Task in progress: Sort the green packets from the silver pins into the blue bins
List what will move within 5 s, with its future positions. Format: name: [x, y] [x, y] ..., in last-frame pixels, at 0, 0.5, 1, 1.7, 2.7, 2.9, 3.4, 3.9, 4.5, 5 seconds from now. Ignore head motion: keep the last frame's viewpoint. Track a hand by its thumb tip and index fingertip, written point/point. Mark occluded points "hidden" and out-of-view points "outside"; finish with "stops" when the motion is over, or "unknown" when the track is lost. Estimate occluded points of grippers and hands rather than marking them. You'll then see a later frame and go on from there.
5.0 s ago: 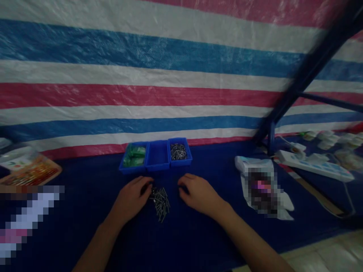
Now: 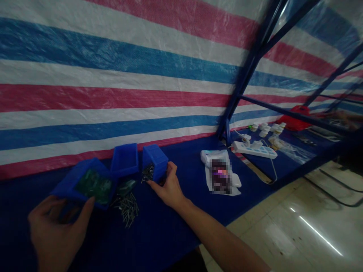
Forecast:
blue plastic bin: hidden hidden [84, 181] [81, 182] [72, 185] [73, 185] [74, 161] [91, 159] [97, 167] [88, 165]
blue plastic bin: [155, 162] [153, 163] [151, 164] [153, 162] [169, 153] [169, 154] [157, 137] [151, 143] [148, 151] [151, 145]
bunch of green packets: hidden hidden [107, 193] [92, 200] stops
bunch of silver pins: [148, 173] [146, 174] [142, 182] [144, 191] stops
right hand: [149, 183]/[164, 164] [148, 184]/[163, 164] [149, 185]/[162, 163] [153, 180]/[163, 161] [165, 167]/[179, 155] [165, 166]/[180, 154] [161, 140]/[165, 129] [154, 144]/[152, 139] [153, 150]/[150, 147] [156, 145]/[157, 140]

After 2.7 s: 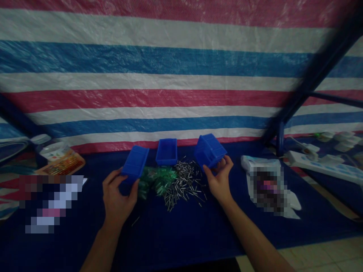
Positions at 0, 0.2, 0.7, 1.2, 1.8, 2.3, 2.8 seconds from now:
blue plastic bin: [135, 164] [136, 164] [136, 146] [144, 147] [147, 154] [144, 151] [144, 151]
blue plastic bin: [209, 152] [209, 153] [197, 135] [189, 139] [187, 146] [189, 141] [184, 143]
left hand: [138, 178]/[128, 176] [137, 178]/[129, 177] [131, 151]/[117, 145] [136, 145]/[132, 143] [143, 147]/[141, 146] [165, 164]/[169, 158] [162, 161]/[165, 161]
right hand: [205, 165]/[220, 156] [206, 164]/[221, 154] [201, 138]/[205, 128] [193, 141]/[190, 136] [192, 147]/[188, 143] [195, 142]/[195, 138] [190, 144]/[190, 139]

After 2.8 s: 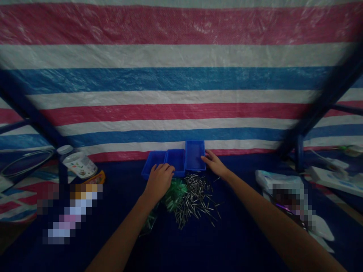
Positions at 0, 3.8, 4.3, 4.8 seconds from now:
right hand: [200, 156]/[200, 150] [222, 168]/[223, 173] [211, 222]/[217, 191] [195, 206]/[204, 181]

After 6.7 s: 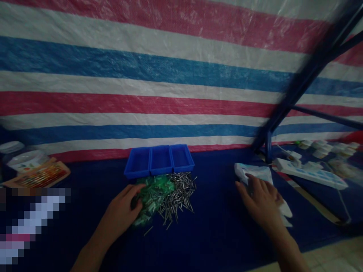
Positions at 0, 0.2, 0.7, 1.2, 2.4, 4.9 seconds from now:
left hand: [139, 197]/[146, 186] [136, 199]/[137, 186] [126, 194]/[130, 184] [146, 174]/[151, 171] [173, 185]/[174, 178] unknown
right hand: [236, 183]/[242, 175] [195, 177]/[195, 168] [178, 180]/[174, 179] [171, 189]/[168, 177] [175, 183]/[173, 184] [181, 176]/[179, 179]

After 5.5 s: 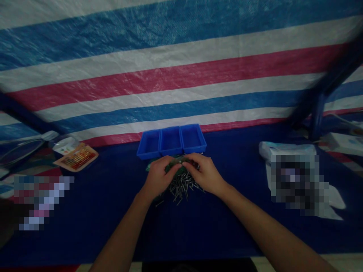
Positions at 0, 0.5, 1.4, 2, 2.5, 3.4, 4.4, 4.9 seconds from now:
left hand: [179, 163]/[179, 166] [181, 166]/[181, 166] [176, 165]/[177, 164] [177, 166]/[178, 165] [179, 166]/[180, 162] [181, 169]/[180, 169] [183, 173]/[181, 177] [180, 168]/[181, 173]
right hand: [183, 162]/[180, 162] [183, 164]/[183, 167] [182, 166]/[182, 166] [180, 168]/[179, 161] [182, 166]/[182, 165] [180, 168]/[181, 167] [180, 168]/[184, 172] [180, 167]/[187, 173]

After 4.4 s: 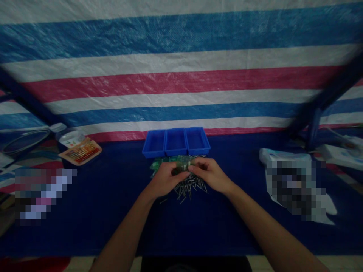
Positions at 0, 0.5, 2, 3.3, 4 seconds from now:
small green packet: [183, 162] [184, 160] [185, 163] [156, 146] [155, 146]
left hand: [189, 173]/[187, 176] [187, 168]/[187, 173] [186, 166]/[185, 163] [154, 152]/[155, 150] [152, 150]/[153, 150]

